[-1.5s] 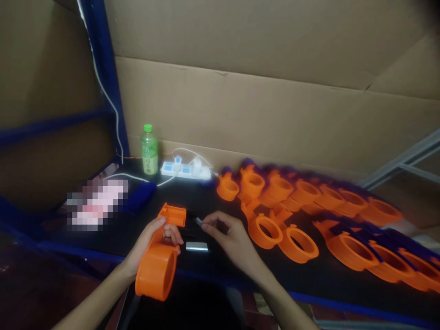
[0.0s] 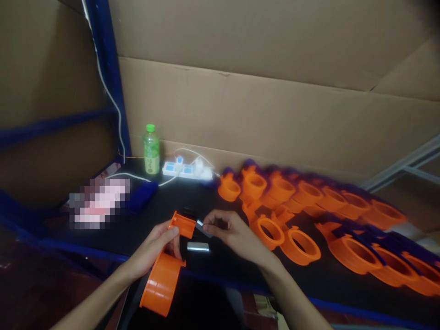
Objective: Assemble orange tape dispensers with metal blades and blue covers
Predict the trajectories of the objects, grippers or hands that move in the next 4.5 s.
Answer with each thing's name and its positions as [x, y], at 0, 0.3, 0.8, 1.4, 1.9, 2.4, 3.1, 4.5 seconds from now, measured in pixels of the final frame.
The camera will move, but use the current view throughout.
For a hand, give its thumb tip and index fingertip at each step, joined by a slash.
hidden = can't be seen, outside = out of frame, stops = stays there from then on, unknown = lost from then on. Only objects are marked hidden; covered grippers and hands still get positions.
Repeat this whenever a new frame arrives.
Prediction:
orange tape dispenser body: [166, 270] [167, 273] [169, 274] [164, 260] [165, 259] [170, 248] [168, 249] [166, 254]
metal blade: [203, 228] [201, 228] [187, 220] [179, 209] [179, 208] [169, 201] [167, 201] [170, 205]
black plastic strip: [189, 212] [189, 212] [189, 212] [189, 212] [189, 212] [189, 212] [190, 211] [172, 210]
left hand: [179, 227]/[179, 244] [183, 229]/[183, 243] [184, 229]/[184, 245] [173, 216]/[174, 237] [173, 216]/[174, 237] [166, 211]/[176, 215] [165, 211]/[175, 217] [171, 214]/[174, 212]
right hand: [202, 225]/[204, 228] [199, 226]/[201, 228] [186, 221]/[189, 221] [204, 192]/[200, 182] [195, 190]/[198, 185] [194, 188]/[193, 188] [193, 214]/[190, 207] [196, 194]/[189, 185]

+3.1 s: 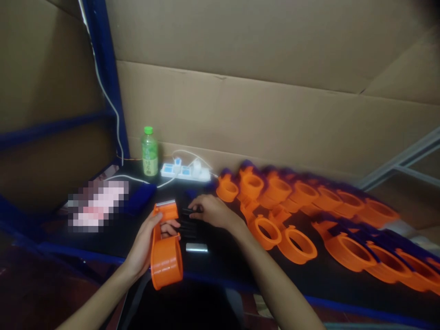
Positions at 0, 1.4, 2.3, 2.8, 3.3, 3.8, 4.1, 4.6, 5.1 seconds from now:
orange tape dispenser body: [166, 250] [165, 256] [162, 246] [163, 249] [168, 253] [164, 256] [162, 257] [160, 258] [158, 261]
metal blade: [166, 203] [168, 207] [158, 203] [157, 204] [161, 207] [163, 207] [162, 207] hidden hidden
black plastic strip: [188, 212] [170, 212] [162, 207] [162, 208] [165, 211] [165, 211] [163, 211] hidden hidden
small blue end cap: [192, 194] [192, 194] [184, 193] [167, 205] [171, 205] [174, 207] [173, 212] [170, 215] [170, 216]
left hand: [163, 212]/[174, 218] [169, 215]/[173, 214] [158, 207]/[166, 207] [159, 208]/[162, 207] [165, 209]/[164, 210] [164, 210]/[167, 210] [163, 209]/[166, 211] [164, 211]/[163, 214] [164, 212]/[162, 216]
right hand: [191, 215]/[189, 208] [194, 195]/[187, 186] [188, 194]/[186, 192] [169, 215]/[169, 207] [174, 204]/[176, 209] [176, 214]/[173, 203] [178, 219]/[172, 203] [176, 224]/[171, 211] [175, 225]/[172, 213]

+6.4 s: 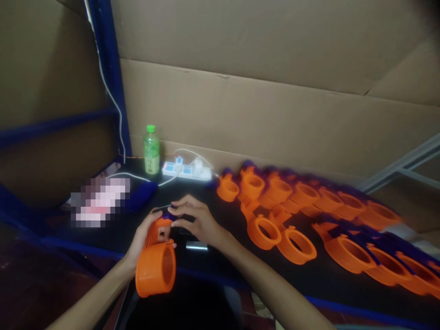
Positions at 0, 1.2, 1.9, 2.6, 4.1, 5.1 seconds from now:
orange tape dispenser body: [156, 260] [167, 246] [162, 252] [162, 250] [171, 244] [174, 238]
small blue end cap: [168, 214] [164, 209] [154, 211] [153, 211] [149, 213] [150, 215]
flat blue cover plate: [146, 192] [146, 192] [146, 192] [144, 189] [170, 209] [172, 213]
left hand: [165, 212]/[163, 220] [158, 205]/[161, 201] [155, 204]/[162, 199] [154, 206]/[154, 205] [155, 207]/[150, 200] [158, 212]/[147, 199]
right hand: [173, 224]/[168, 212] [165, 218]/[158, 187] [146, 184]/[149, 170] [151, 186]/[149, 169] [171, 217]/[170, 208] [168, 219]/[170, 211]

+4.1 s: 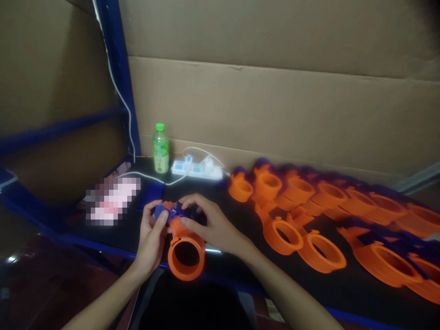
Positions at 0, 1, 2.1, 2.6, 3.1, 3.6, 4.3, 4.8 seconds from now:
orange tape dispenser body: [184, 247] [187, 242] [184, 249] [189, 247] [208, 249] [419, 260] [385, 259] [367, 255]
orange tape dispenser body: [318, 248] [318, 248] [318, 248] [318, 248] [318, 248] [318, 248] [318, 248] [327, 249]
metal blade: hidden hidden [165, 231] [168, 222] hidden hidden hidden hidden
small blue end cap: [161, 214] [161, 216] [170, 255] [174, 243] [179, 217] hidden hidden hidden
flat blue cover plate: [183, 212] [184, 216] [196, 243] [204, 237] [202, 219] [392, 229] [368, 236] [365, 234]
left hand: [166, 208]/[161, 200] [169, 214]/[158, 200] [188, 252]/[169, 202] [189, 241]/[170, 198] [178, 215]/[175, 201] [180, 213]/[181, 205] [182, 217]/[186, 212] [183, 217]/[186, 215]
right hand: [183, 219]/[182, 210] [181, 222]/[182, 213] [187, 222]/[182, 213] [188, 214]/[185, 217] [214, 264]/[209, 227] [382, 249]/[407, 236] [352, 247]/[354, 236] [334, 240]/[333, 239]

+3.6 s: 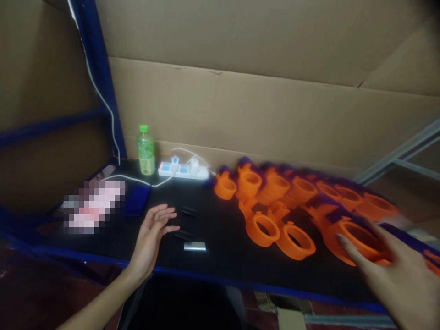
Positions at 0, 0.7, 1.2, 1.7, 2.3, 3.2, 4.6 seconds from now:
orange tape dispenser body: [351, 237] [328, 239] [309, 236] stops
orange tape dispenser body: [293, 238] [293, 238] [297, 237] [216, 260] [164, 256] [164, 255] [167, 270]
metal blade: hidden hidden hidden hidden [193, 246] [193, 245] [201, 223]
flat blue cover plate: [344, 214] [326, 222] [319, 221] stops
left hand: [164, 214]/[166, 205] [167, 217]/[171, 212] [167, 217]/[171, 215] [172, 227]/[180, 210] [164, 212]/[170, 224] [165, 212]/[169, 224] [174, 220]/[180, 231]
right hand: [341, 233]/[361, 220] [320, 234]/[321, 224] [305, 229]/[305, 228] [229, 246]/[222, 243] [204, 248]/[197, 241] [201, 247]/[202, 250] [206, 220]/[208, 224]

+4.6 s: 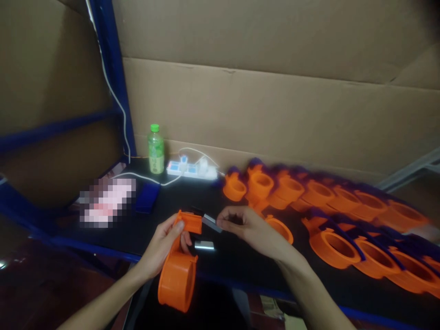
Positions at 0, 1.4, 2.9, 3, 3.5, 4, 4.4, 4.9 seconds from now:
orange tape dispenser body: [179, 270] [184, 276] [186, 253] [185, 252] [170, 258] [168, 258] [175, 253] [175, 254]
metal blade: [212, 224] [196, 220] [174, 207] [173, 205] [169, 205] stops
black plastic strip: [197, 211] [197, 211] [175, 211] [174, 210] [171, 210] stops
small blue end cap: hidden hidden [217, 185] [217, 185] [213, 186] [206, 189] [184, 199] [178, 208]
left hand: [185, 219]/[190, 231] [193, 227]/[195, 232] [180, 214]/[179, 210] [179, 212]/[179, 209] [166, 208]/[170, 221] [164, 208]/[170, 222] [165, 208]/[168, 217] [164, 207]/[168, 217]
right hand: [217, 221]/[219, 226] [201, 219]/[204, 223] [184, 213]/[176, 206] [184, 213]/[176, 204] [213, 190]/[208, 181] [208, 192]/[203, 189] [190, 197]/[187, 193] [185, 210]/[181, 210]

